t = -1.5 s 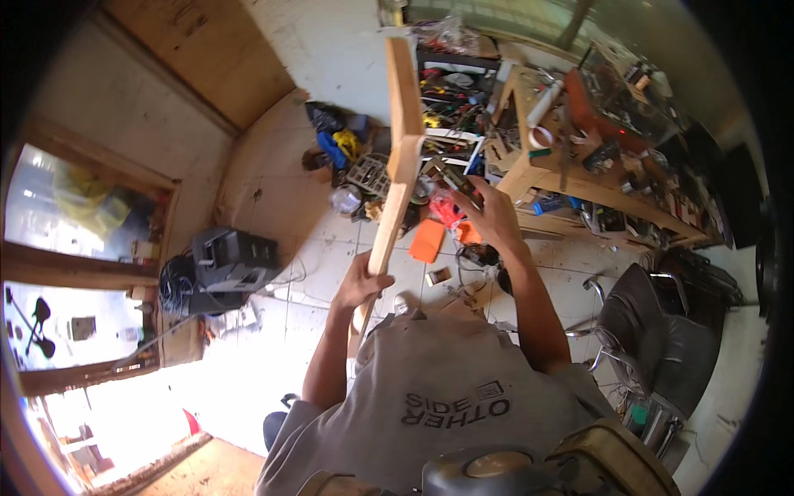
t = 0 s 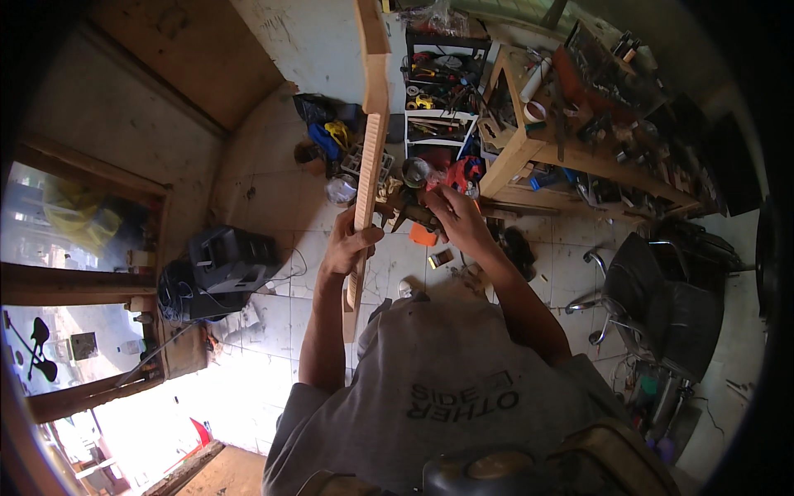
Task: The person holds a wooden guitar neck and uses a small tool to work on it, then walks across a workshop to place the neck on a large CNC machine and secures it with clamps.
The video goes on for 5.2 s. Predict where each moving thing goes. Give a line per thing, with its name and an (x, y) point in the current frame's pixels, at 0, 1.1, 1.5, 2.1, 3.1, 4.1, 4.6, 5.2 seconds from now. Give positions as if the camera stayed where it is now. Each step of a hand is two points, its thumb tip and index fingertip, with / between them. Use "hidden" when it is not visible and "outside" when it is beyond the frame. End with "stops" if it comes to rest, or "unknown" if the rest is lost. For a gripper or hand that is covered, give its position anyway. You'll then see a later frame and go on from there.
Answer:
wooden guitar neck: (370, 174) (370, 180) (393, 205) (400, 190) (382, 184) (391, 189) (394, 177) (393, 176)
metal caliper: (416, 211) (412, 229) (412, 274) (421, 267) (418, 252) (421, 263) (417, 245) (419, 260)
left hand: (379, 236)/(386, 215) (377, 246)/(381, 230) (377, 278)/(385, 258) (382, 255)/(387, 242) (387, 241)/(387, 233) (378, 253)/(376, 238) (380, 244)/(384, 228) (375, 250)/(381, 232)
right hand: (423, 200)/(426, 205) (421, 214)/(424, 225) (406, 255)/(406, 257) (415, 247)/(423, 253) (412, 268)/(422, 241) (415, 238)/(423, 241) (404, 256)/(419, 240) (417, 235)/(416, 238)

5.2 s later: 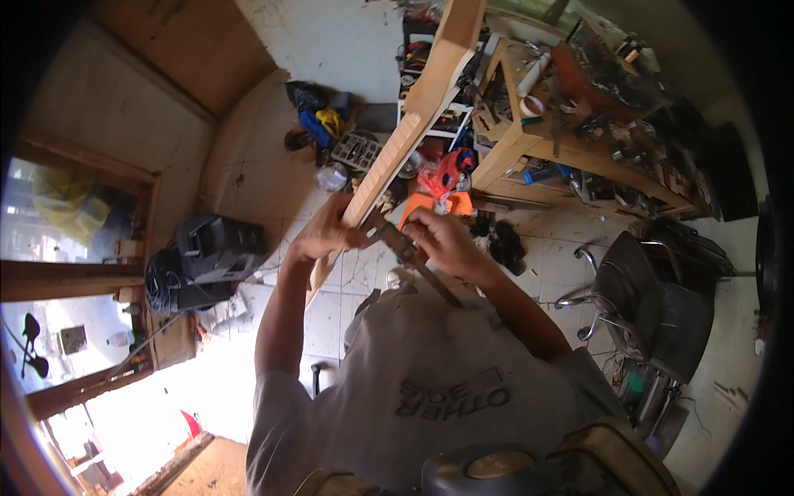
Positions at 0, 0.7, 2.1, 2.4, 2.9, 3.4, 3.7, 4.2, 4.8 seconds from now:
wooden guitar neck: (385, 167) (387, 172) (375, 193) (333, 176) (335, 184) (326, 184) (327, 185) (344, 194) (341, 195)
metal caliper: (409, 254) (400, 247) (402, 266) (401, 267) (408, 278) (409, 276) (408, 277) (407, 279) (408, 286)
left hand: (364, 243)/(371, 225) (370, 242)/(372, 225) (361, 265)/(356, 248) (342, 253)/(338, 242) (338, 258)/(337, 246) (334, 258)/(329, 246) (337, 260)/(331, 243) (344, 265)/(345, 254) (343, 269)/(346, 253)
right hand: (407, 229)/(407, 231) (391, 267)/(408, 245) (395, 285)/(422, 279) (399, 289)/(425, 284) (410, 258)/(400, 255) (392, 257)/(388, 262) (388, 255)/(390, 263) (380, 250)/(384, 266) (379, 253)/(381, 270)

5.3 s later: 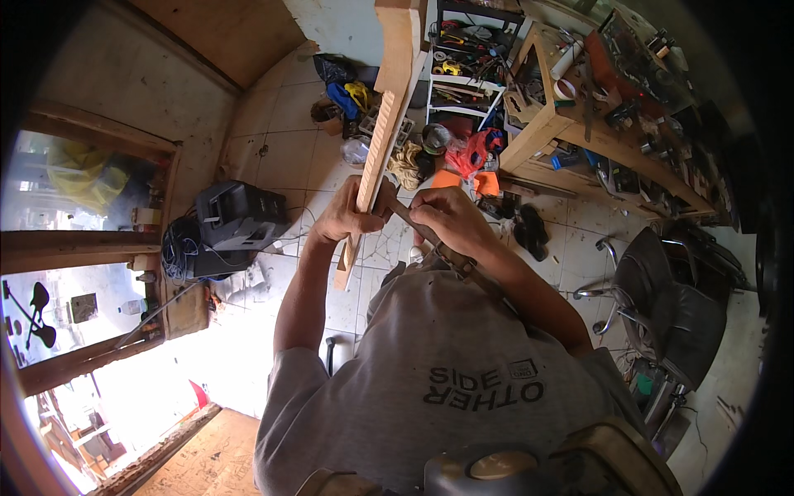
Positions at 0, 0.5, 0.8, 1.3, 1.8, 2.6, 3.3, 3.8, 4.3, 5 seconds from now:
wooden guitar neck: (380, 151) (379, 155) (366, 155) (367, 154) (365, 146) (381, 189) (394, 215) (399, 221) (403, 226) (408, 234)
metal caliper: (444, 249) (442, 248) (439, 247) (439, 240) (429, 225) (471, 152) (459, 121) (464, 120) (465, 122) (472, 128)
left hand: (380, 226)/(382, 214) (378, 227)/(379, 215) (373, 227)/(370, 215) (375, 224)/(371, 211) (375, 214)/(369, 205) (384, 208)/(391, 209) (406, 202)/(411, 220) (415, 185)/(417, 213) (426, 181)/(423, 211) (434, 184)/(427, 213)
right hand: (413, 209)/(415, 228) (416, 199)/(412, 217) (433, 195)/(431, 202) (441, 258)/(458, 253) (428, 247)/(447, 231) (476, 174)/(495, 146) (473, 143)/(475, 111) (473, 141)/(475, 110) (471, 142)/(480, 114) (475, 145)/(486, 120)

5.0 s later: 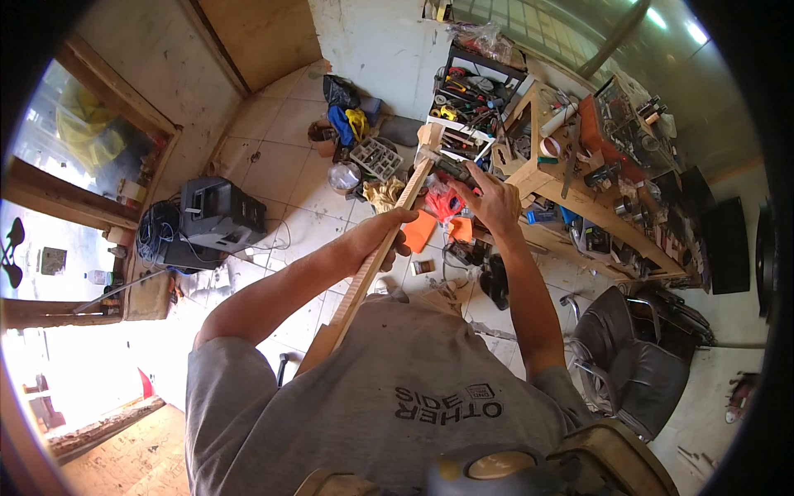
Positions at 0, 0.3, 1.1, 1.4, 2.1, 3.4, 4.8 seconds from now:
wooden guitar neck: (378, 254) (370, 235) (377, 197) (369, 203) (378, 216) hidden (297, 313)
metal caliper: (454, 169) (455, 159) (410, 208) (405, 205) (410, 203) (567, 178) hidden
left hand: (410, 213)/(399, 238) (404, 175)/(406, 206) (386, 121)/(393, 157) (376, 124)/(390, 162) (383, 144)/(400, 167) (323, 307)/(317, 330) (302, 321)/(301, 341)
right hand: (454, 184)/(469, 163) (456, 178)/(471, 159) (427, 224)/(431, 190) (423, 224)/(424, 187) (420, 223)/(424, 189) (559, 184)/(556, 189) (466, 259)/(468, 254)

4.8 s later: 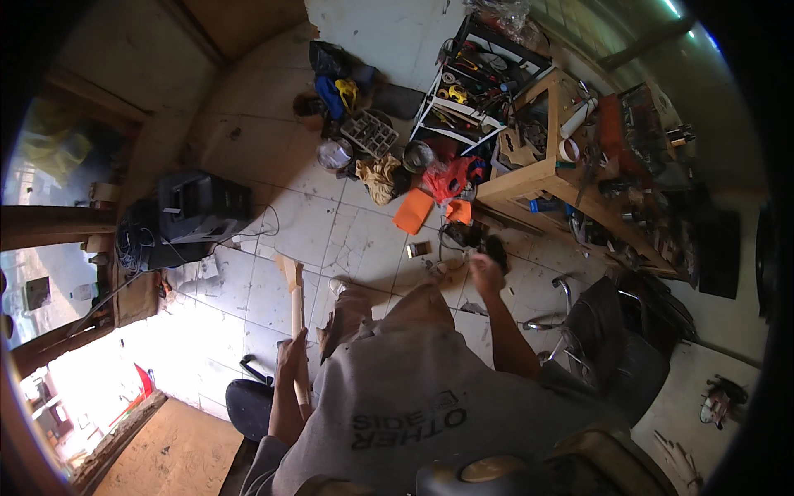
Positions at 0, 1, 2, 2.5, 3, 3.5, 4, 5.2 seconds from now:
wooden guitar neck: (296, 322) (200, 176) (184, 28) outside outside outside outside outside
left hand: (303, 332)/(303, 350) (189, 179)/(204, 192) (182, 24)/(196, 29) outside outside outside outside outside
right hand: (470, 261)/(471, 254) (356, 132)/(358, 134) (291, 90)/(296, 95) (300, 41)/(301, 44) (268, 61)/(267, 66) (331, 30)/(331, 35) outside/(410, 3) outside

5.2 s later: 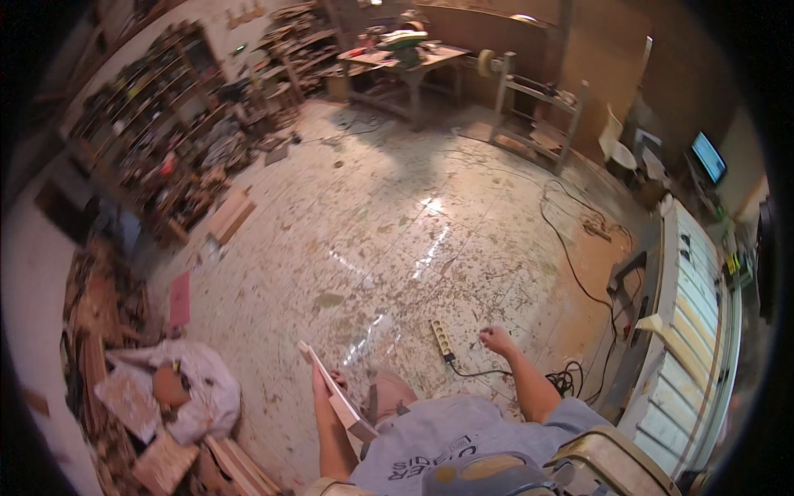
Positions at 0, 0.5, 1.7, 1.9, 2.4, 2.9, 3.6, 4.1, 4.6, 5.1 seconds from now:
wooden guitar neck: (335, 391) (314, 260) (371, 115) (397, 105) (434, 67) (456, 38) (452, 32) (430, 33) (426, 38) (422, 43)
left hand: (306, 359)/(327, 372) (323, 226)/(326, 238) (386, 103)/(388, 108) (407, 93)/(406, 99) (441, 67)/(438, 73) (456, 42)/(453, 39) (450, 34)/(454, 30) (433, 41)/(431, 38) (431, 90)/(428, 95) (440, 98)/(438, 104)
right hand: (479, 335)/(480, 336) (441, 354)/(446, 362) (395, 111)/(390, 121) (408, 90)/(399, 100) (432, 63)/(431, 71) (453, 56)/(456, 61) (478, 18)/(480, 21) (452, 36)/(451, 38) (438, 41)/(437, 42) (434, 48)/(430, 53)

